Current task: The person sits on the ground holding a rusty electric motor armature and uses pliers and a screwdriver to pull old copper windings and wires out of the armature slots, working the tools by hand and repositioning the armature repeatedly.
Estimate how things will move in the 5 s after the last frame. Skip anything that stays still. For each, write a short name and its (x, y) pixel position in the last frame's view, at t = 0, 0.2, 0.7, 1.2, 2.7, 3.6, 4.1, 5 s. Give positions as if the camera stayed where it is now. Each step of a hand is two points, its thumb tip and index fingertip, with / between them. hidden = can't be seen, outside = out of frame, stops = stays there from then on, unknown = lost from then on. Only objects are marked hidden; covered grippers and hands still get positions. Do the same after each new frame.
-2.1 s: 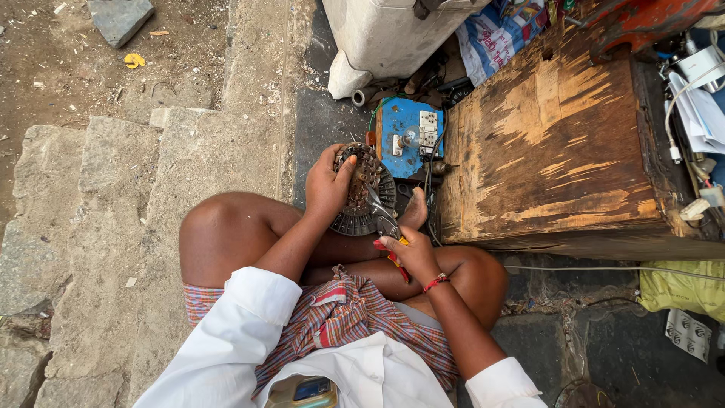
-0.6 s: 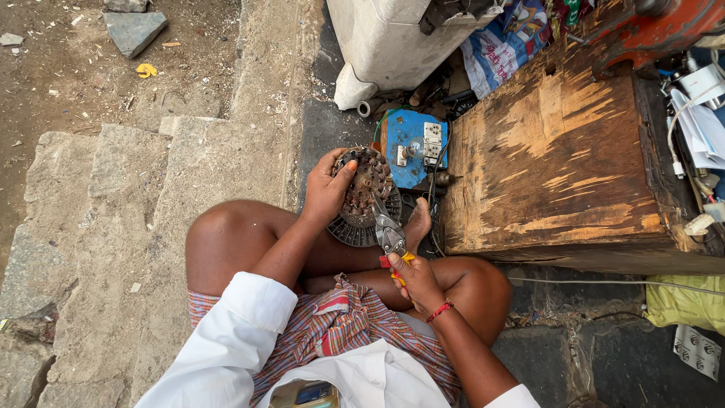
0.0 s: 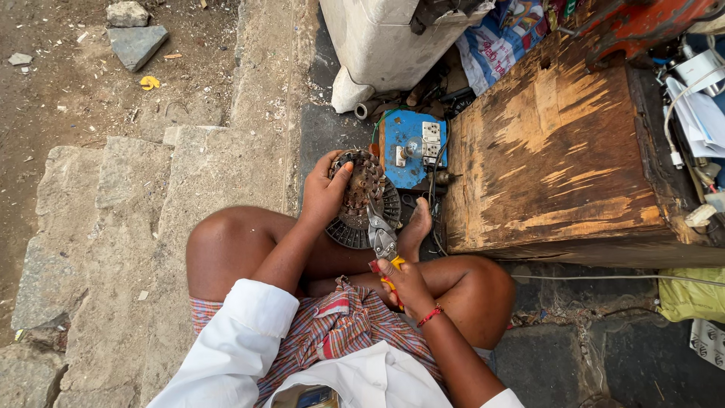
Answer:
metal snips with red and yellow handles: (384, 243) (392, 239) (390, 236) (382, 250) (394, 245) (384, 248) (389, 233) (422, 239)
left hand: (350, 165)/(344, 152) (354, 167)/(345, 152) (345, 161)/(341, 146) (351, 166)/(351, 153) (338, 165)/(337, 152) (341, 170)/(339, 157) (353, 179)/(352, 168) (358, 193)/(373, 170)
right hand: (382, 259)/(380, 273) (384, 259)/(390, 258) (381, 261)/(390, 268) (376, 277)/(374, 287) (395, 265)/(399, 263) (387, 269)/(390, 269) (392, 260)/(386, 257) (419, 264)/(415, 257)

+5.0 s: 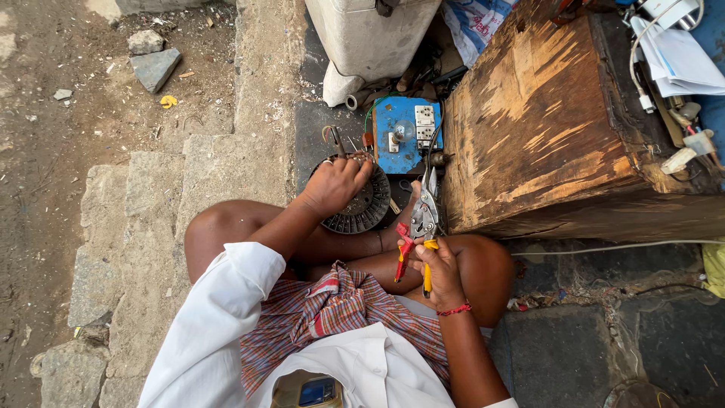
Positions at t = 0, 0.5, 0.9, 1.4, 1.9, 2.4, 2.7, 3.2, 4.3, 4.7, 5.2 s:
rusty round motor armature with copper windings: (355, 185) (355, 189) (354, 190) (354, 190) (351, 193) (350, 192) (334, 188) (307, 185) (351, 214) (353, 207) (354, 186)
metal snips with red and yellow handles: (424, 222) (424, 221) (417, 221) (412, 225) (405, 228) (398, 232) (398, 232) (370, 249) (385, 255) (389, 245) (426, 217)
left hand: (355, 182)/(367, 158) (369, 231)/(375, 208) (261, 188)/(293, 176) (289, 188)/(295, 177) (340, 207)/(322, 175) (356, 195)/(351, 183) (309, 169)/(322, 177) (286, 173)/(317, 164) (336, 200)/(351, 201) (340, 198)/(348, 163) (357, 187)/(355, 178)
right hand: (421, 248)/(418, 241) (422, 249)/(419, 241) (418, 250)/(414, 243) (414, 253)/(409, 246) (406, 257)/(402, 249) (398, 259)/(394, 252) (399, 262)/(393, 255) (379, 279)/(375, 272) (394, 279)/(388, 270) (397, 270)/(387, 258) (429, 248)/(423, 241)

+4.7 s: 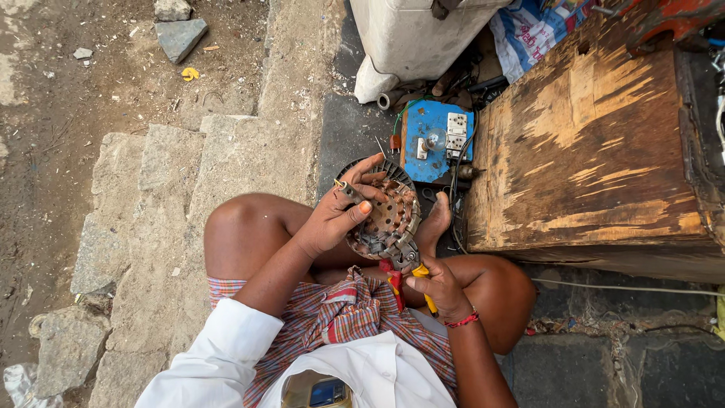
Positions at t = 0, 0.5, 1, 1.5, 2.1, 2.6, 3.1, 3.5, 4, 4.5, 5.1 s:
rusty round motor armature with copper windings: (382, 219) (377, 190) (374, 201) (378, 200) (384, 199) (386, 199) (386, 201) (379, 204) (372, 207) (358, 179) (366, 186)
metal snips with red and yellow handles: (404, 255) (444, 230) (422, 233) (419, 267) (403, 231) (407, 227) (411, 246) (416, 267) (434, 262) (444, 254) (414, 244)
left hand: (368, 207)/(379, 170) (379, 192)/(378, 182) (366, 210)/(364, 176) (357, 190)/(352, 178) (364, 189)/(359, 178) (367, 191)/(365, 173) (378, 183)/(372, 163) (374, 187)/(393, 172) (378, 199)/(376, 184) (348, 173)/(342, 178) (361, 179)/(326, 160)
right hand: (411, 281)/(401, 267) (443, 261)/(438, 253) (427, 261)/(423, 255) (430, 296)/(427, 292) (410, 254)/(423, 252) (414, 249)/(428, 246) (422, 272)/(437, 272) (429, 299)/(423, 294) (446, 298)/(438, 290) (451, 290)/(442, 282) (423, 277)/(418, 274)

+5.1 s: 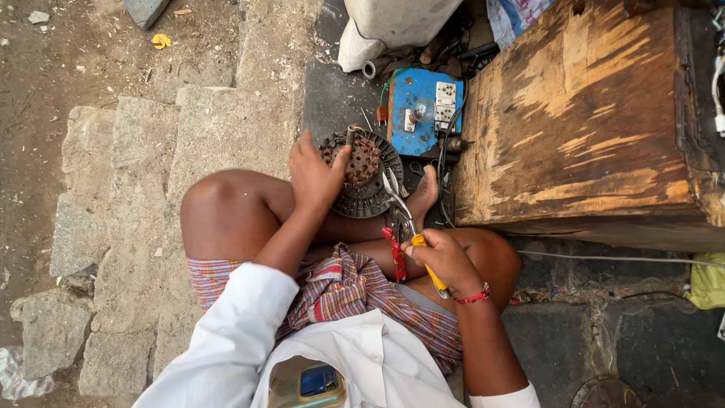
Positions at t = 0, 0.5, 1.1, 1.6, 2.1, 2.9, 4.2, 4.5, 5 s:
rusty round motor armature with copper windings: (352, 160) (361, 169) (366, 174) (369, 173) stops
metal snips with red and yellow handles: (402, 219) (408, 221) (415, 229) (415, 224) (423, 223) (421, 217) (415, 220) stops
left hand: (348, 152)/(311, 133) (364, 171)/(361, 144) (370, 173)/(366, 156) (367, 188)/(366, 156) (376, 198)/(376, 162) (377, 199)/(377, 164) (384, 173)/(381, 148) stops
right hand: (411, 251)/(406, 248) (417, 254)/(412, 252) (421, 261)/(415, 256) (421, 251)/(423, 255) (437, 242)/(446, 249) (437, 236)/(450, 240) (415, 241)/(430, 237) (433, 247)/(432, 257) (427, 241)/(438, 245)

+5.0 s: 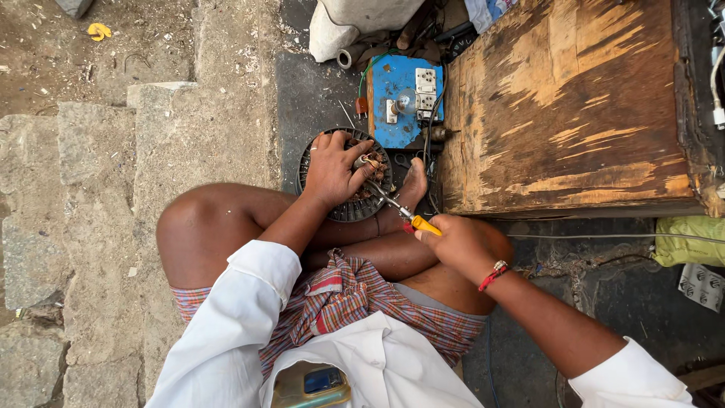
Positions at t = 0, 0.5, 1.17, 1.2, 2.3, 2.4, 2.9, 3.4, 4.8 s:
metal snips with red and yellow handles: (406, 213) (396, 216) (389, 219) (389, 219) (394, 210) (394, 212) (396, 206) (399, 204) (411, 178)
left hand: (373, 164)/(369, 140) (370, 164)/(365, 142) (364, 161)/(349, 132) (364, 160)/(349, 132) (362, 158)/(356, 132) (363, 155)/(355, 130) (362, 155)/(353, 126) (365, 150)/(353, 121) (373, 155)/(363, 127)
right hand: (418, 232)/(428, 235) (410, 237)/(410, 247) (393, 241)/(402, 240) (392, 241)/(402, 239) (402, 232)/(417, 228) (399, 232)/(413, 230) (404, 232)/(414, 222) (406, 231)/(415, 228) (450, 181)/(452, 175)

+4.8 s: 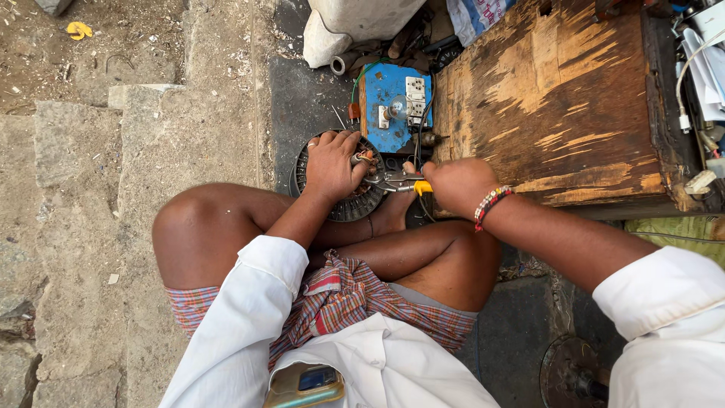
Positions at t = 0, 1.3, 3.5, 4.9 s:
metal snips with red and yellow handles: (402, 181) (400, 213) (411, 174) (310, 209)
small piece of copper winding: hidden hidden (229, 110) (496, 246)
left hand: (365, 159)/(354, 132) (356, 151)/(347, 131) (231, 113)/(236, 112) (483, 257)/(492, 249)
right hand: (439, 185)/(441, 179) (396, 243)/(402, 249) (418, 220)/(413, 213) (308, 286)/(301, 285)

